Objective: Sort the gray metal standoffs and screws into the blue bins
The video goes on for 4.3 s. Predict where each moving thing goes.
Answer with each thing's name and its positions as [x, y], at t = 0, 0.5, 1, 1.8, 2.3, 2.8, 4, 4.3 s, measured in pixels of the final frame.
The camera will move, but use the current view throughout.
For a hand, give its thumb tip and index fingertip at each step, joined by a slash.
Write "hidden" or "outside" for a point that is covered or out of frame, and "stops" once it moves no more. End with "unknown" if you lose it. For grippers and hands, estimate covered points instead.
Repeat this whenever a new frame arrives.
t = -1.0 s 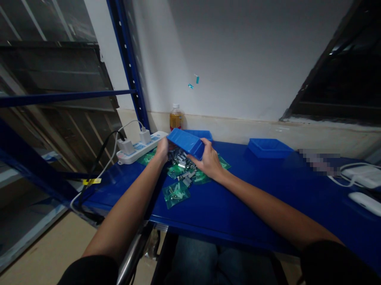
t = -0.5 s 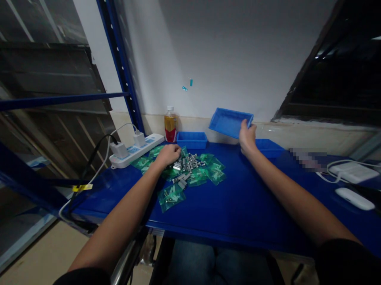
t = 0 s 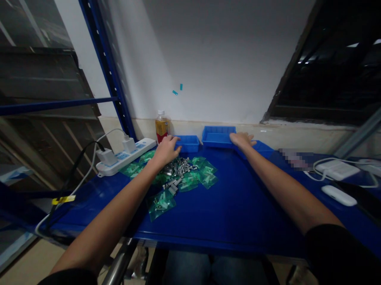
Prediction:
blue plastic bin: [219, 137] [218, 143] [221, 145] stops
pile of metal standoffs, screws and green bags: [177, 173] [177, 173] [177, 173] [177, 173] [170, 173] [181, 178] [208, 177] [211, 177]
left hand: [181, 147]/[181, 141] [197, 150]/[198, 141] [207, 150]/[206, 139] [185, 146]/[182, 138] [168, 164]/[163, 156] [181, 167]/[175, 161] [201, 200]/[209, 170] [204, 204]/[213, 180]
right hand: [232, 134]/[236, 136] [230, 142]/[235, 141] [233, 143]/[240, 144] [230, 141]/[231, 139] [173, 172]/[173, 155] [184, 179]/[181, 163] [220, 163]/[218, 154] [207, 162]/[204, 156]

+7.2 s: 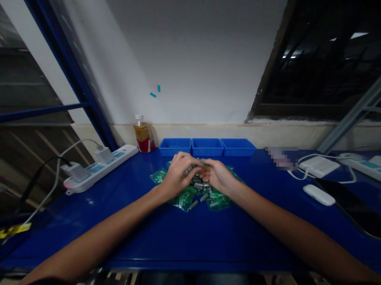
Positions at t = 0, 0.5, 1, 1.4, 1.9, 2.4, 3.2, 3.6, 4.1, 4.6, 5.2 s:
small green bag of parts: [198, 166] [197, 164] [172, 142] [179, 150] hidden hidden hidden hidden hidden hidden hidden
small metal screw: [157, 194] [157, 194] [157, 194] [157, 194] [177, 185] [198, 176] [199, 160] [213, 142] hidden hidden hidden
left hand: [200, 168]/[201, 166] [192, 159]/[192, 166] [172, 140]/[169, 141] [173, 147]/[172, 145] [155, 210]/[153, 213] [200, 179]/[198, 170] [199, 163]/[198, 172] [199, 158]/[198, 159] [200, 154]/[202, 153] [213, 171]/[212, 171] [209, 173]/[212, 172]
right hand: [202, 159]/[199, 164] [208, 171]/[201, 171] [208, 171]/[204, 166] [210, 174]/[203, 174] [209, 177]/[202, 179] [200, 181]/[195, 180] [202, 166]/[199, 166] [213, 142]/[214, 145] [226, 142]/[227, 141] [213, 176]/[212, 176] [213, 172]/[214, 178]

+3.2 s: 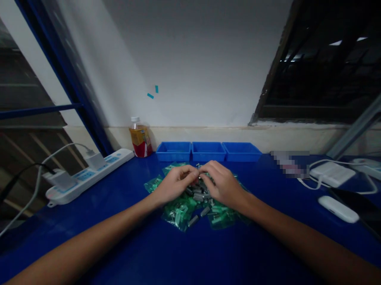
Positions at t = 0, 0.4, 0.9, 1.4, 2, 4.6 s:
small metal screw: [199, 170] [214, 147] hidden hidden hidden hidden
left hand: [200, 171]/[198, 182] [199, 164]/[198, 165] [200, 160]/[203, 159] [216, 181]/[214, 181] [211, 185]/[214, 183] unknown
right hand: [203, 175]/[199, 175] [214, 147]/[216, 150] [229, 147]/[230, 146] [216, 187]/[214, 186] [216, 183]/[216, 190] [211, 164]/[207, 155]

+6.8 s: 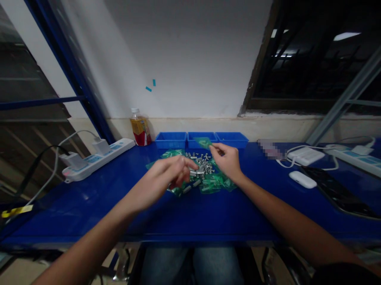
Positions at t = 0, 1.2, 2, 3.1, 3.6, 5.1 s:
small green bag of parts: [204, 142] [172, 129] [171, 139] hidden hidden hidden
small green bag of parts: [173, 154] [173, 154] [176, 154] [200, 151] [188, 157] [171, 139]
right hand: [212, 147]/[208, 148] [202, 147]/[198, 144] [210, 155]/[208, 157] [202, 154]/[205, 148] [195, 161]/[194, 156] [197, 161]/[196, 160]

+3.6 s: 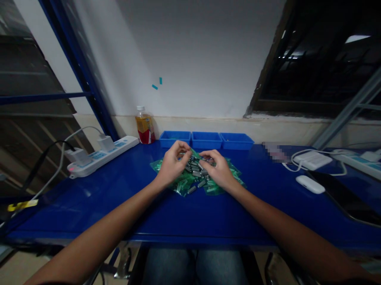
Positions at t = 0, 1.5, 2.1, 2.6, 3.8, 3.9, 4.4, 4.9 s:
small green bag of parts: [193, 157] [174, 139] hidden hidden hidden hidden hidden hidden
small green bag of parts: hidden [181, 154] [181, 154] [180, 153] [203, 151] [203, 151] [202, 156] [202, 156]
left hand: [193, 154]/[189, 151] [176, 155]/[175, 153] [176, 157]/[173, 158] [174, 154]/[173, 156] [195, 148]/[195, 147] [196, 149]/[196, 149] [193, 153]/[196, 152] [194, 155]/[198, 156]
right hand: [201, 161]/[199, 156] [202, 161]/[200, 160] [201, 162]/[199, 164] [203, 162]/[201, 164] [211, 150]/[212, 153] [212, 151]/[213, 152] [210, 160]/[210, 156] [209, 159]/[210, 156]

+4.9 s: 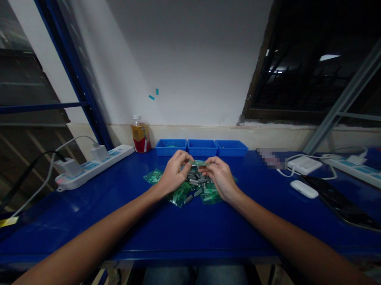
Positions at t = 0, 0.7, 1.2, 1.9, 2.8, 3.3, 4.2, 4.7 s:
left hand: [191, 163]/[194, 163] [188, 165]/[192, 169] [186, 163]/[190, 165] [187, 164]/[190, 161] [188, 167]/[194, 163] [192, 156]/[192, 167] [197, 164]/[197, 154] [177, 143]/[178, 137]

